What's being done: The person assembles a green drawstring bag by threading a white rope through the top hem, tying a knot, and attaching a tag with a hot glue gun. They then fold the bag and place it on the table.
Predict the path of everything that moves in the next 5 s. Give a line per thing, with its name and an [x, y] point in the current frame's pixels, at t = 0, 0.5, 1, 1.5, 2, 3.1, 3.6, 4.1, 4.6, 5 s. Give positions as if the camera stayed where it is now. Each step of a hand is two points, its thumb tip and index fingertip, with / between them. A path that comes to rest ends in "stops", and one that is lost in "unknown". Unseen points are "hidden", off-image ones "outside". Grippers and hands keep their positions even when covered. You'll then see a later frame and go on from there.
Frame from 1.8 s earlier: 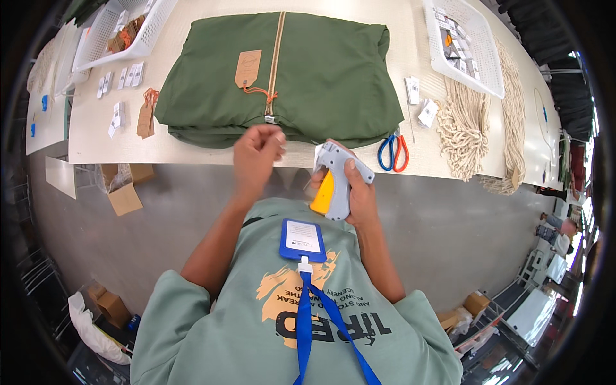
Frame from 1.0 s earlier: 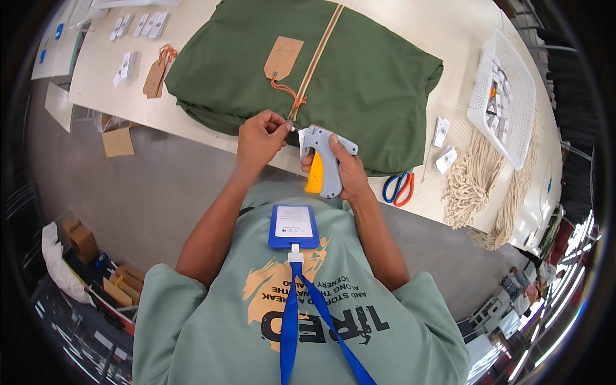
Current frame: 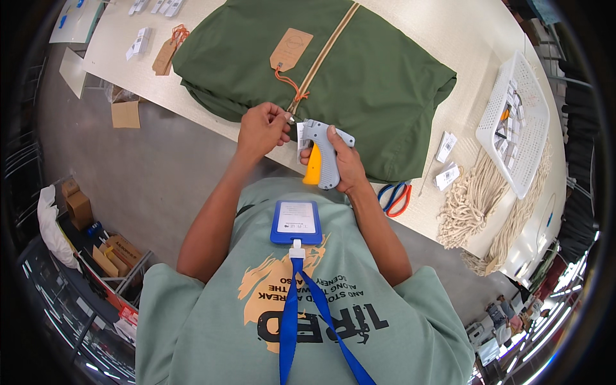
grey tagging gun with yellow trigger: [323, 152] [324, 152] [324, 152] [327, 151] [325, 151] [317, 151] [313, 152] [314, 149] [315, 153] [406, 189]
white barcode tag: [300, 138] [300, 140] [298, 146] [300, 146] [300, 147] [292, 145] [291, 147] [290, 148] [290, 148] [288, 141]
left hand: [287, 115]/[284, 118] [290, 115]/[287, 121] [281, 124]/[283, 124] [282, 124]/[285, 124] [282, 124]/[286, 124] [279, 132]/[279, 127] [281, 133]/[282, 128] [284, 127]/[284, 124] [282, 125]/[284, 124] [277, 127]/[279, 124]
right hand: [331, 126]/[309, 132] [329, 126]/[308, 135] [330, 124]/[306, 137] [330, 122]/[307, 137] [326, 124]/[308, 137] [325, 122]/[300, 135] [318, 122]/[294, 141] [319, 120]/[297, 141] [323, 124]/[299, 142] [415, 178]/[391, 173]

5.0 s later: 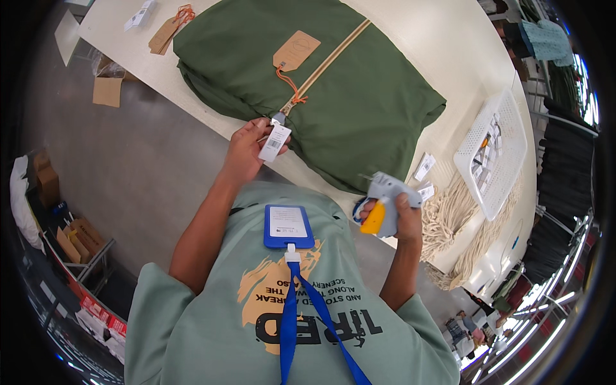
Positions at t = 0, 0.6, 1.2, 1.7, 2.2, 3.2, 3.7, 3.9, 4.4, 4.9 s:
grey tagging gun with yellow trigger: [387, 202] [388, 206] [370, 238] [334, 260] [398, 241] [406, 225] stops
white barcode tag: [274, 142] [301, 81] [295, 84] stops
left hand: [267, 126]/[269, 124] [293, 74]/[302, 76] [304, 63]/[311, 50] [277, 111]/[280, 105] [260, 94]/[261, 90] [210, 97]/[211, 106] [232, 92]/[230, 99] [239, 88]/[238, 96] [254, 84]/[251, 86] [287, 127]/[291, 107]
right hand: [398, 193]/[373, 186] [410, 199]/[379, 191] [393, 241]/[366, 221] [350, 274]/[339, 247] [400, 247]/[401, 240] [411, 234]/[409, 233] [364, 179]/[354, 181] [374, 171]/[364, 172] [373, 171]/[365, 165] [345, 141]/[336, 134]

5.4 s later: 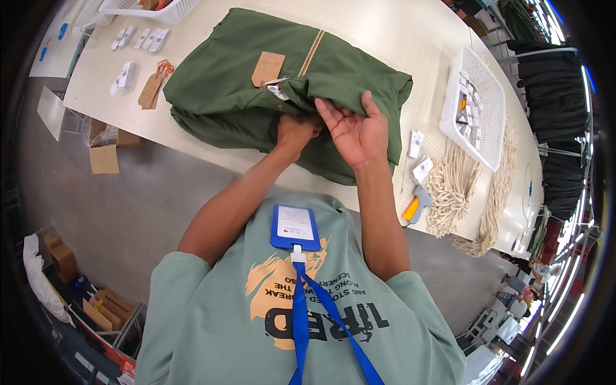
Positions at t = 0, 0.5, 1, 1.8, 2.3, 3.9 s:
green hooded zip jacket: [296, 87] [291, 105] [292, 104] [295, 97] stops
white drawstring rope: hidden hidden hidden hidden [444, 196] [424, 173]
left hand: [318, 117]/[315, 114] [187, 149]/[195, 143] [226, 232]/[221, 221] [277, 215]/[269, 208] [339, 212]/[334, 201] [266, 198]/[270, 207]
right hand: [369, 89]/[341, 85] [373, 103]/[349, 100] [336, 196]/[328, 195] [431, 220]/[432, 222] [432, 213]/[431, 216] unknown

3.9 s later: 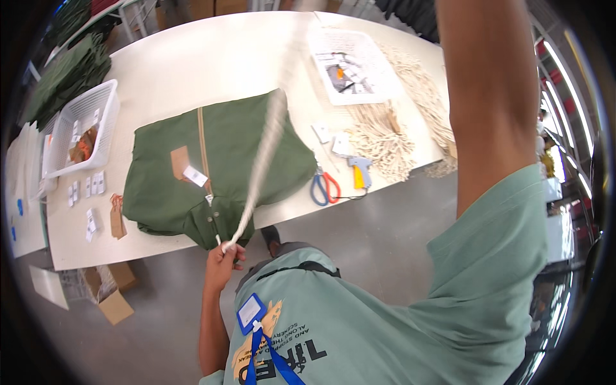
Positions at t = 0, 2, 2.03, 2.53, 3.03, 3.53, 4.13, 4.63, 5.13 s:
white drawstring rope: [269, 140] [253, 127] [253, 128] [260, 138] [261, 137] [256, 135] [254, 134] [256, 125] [253, 124]
thin metal threading needle: hidden [293, 138] [293, 139] [317, 149] [317, 186] hidden hidden [381, 188] [386, 199]
left hand: [235, 245]/[243, 251] [288, 176]/[290, 180] [288, 176]/[290, 180] [299, 189]/[298, 191] [306, 195]/[302, 196] [304, 203]/[302, 207] [304, 204]/[307, 202] [278, 172]/[282, 170] [267, 174]/[274, 169]
right hand: outside [295, 166]/[294, 167] [295, 167]/[294, 169] [306, 184]/[308, 183] [314, 197]/[316, 201] [329, 208]/[329, 210] [334, 214]/[334, 216] [375, 200]/[377, 207] [382, 218]/[386, 222]

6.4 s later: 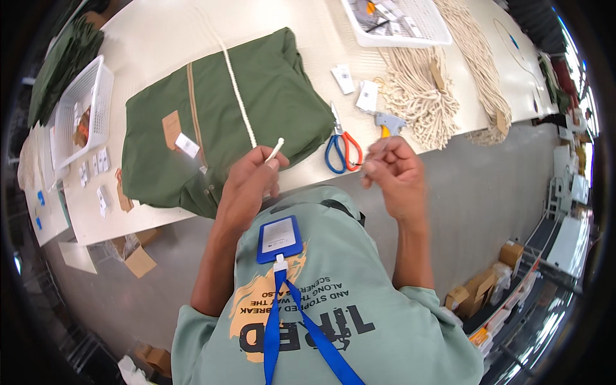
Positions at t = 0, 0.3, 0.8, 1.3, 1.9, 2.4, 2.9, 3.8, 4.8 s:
white drawstring rope: [237, 91] [231, 99] [220, 96] [219, 95] [219, 96] [223, 97] [226, 95] [228, 96] [213, 106]
thin metal threading needle: [375, 156] [308, 127] [271, 123] [257, 114] [253, 118] [255, 116] [258, 111] [258, 106] [242, 93]
left hand: [274, 160]/[284, 162] [271, 168]/[273, 163] [234, 161]/[255, 147] [234, 170]/[249, 144] [233, 158]/[237, 152] [239, 161]/[242, 156] [241, 159]/[244, 151] [250, 169]/[251, 160] [253, 155]/[263, 148]
right hand: [366, 161]/[371, 157] [274, 157]/[277, 151] [270, 108]/[270, 108] [250, 110]/[252, 110] [248, 113]/[250, 117] [249, 112]/[252, 117] [250, 109]/[255, 112] [249, 98]/[253, 103] [253, 137]/[249, 138]

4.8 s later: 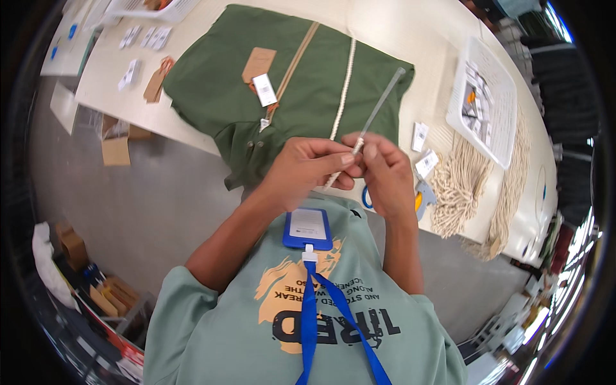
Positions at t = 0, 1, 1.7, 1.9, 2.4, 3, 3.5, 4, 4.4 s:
green hooded zip jacket: [294, 89] [283, 94] [285, 90] [284, 90] [282, 94] [280, 93] stops
thin metal threading needle: [381, 102] [288, 140] [295, 142] [295, 141] [293, 139] [276, 141] hidden hidden hidden
left hand: [346, 156]/[354, 155] [272, 147]/[267, 145] [277, 140]/[268, 138] [280, 134]/[272, 134] [266, 144]/[261, 142] [275, 147]/[277, 144] [274, 151]/[276, 147] [274, 150]/[277, 146] [264, 165]/[265, 165]
right hand: [362, 143]/[354, 140] [309, 152]/[309, 152] [326, 149]/[325, 147] [326, 147]/[325, 144] [327, 137]/[321, 136] [282, 141]/[280, 138] [282, 141]/[279, 136] [286, 142]/[280, 135] [282, 144]/[275, 137]

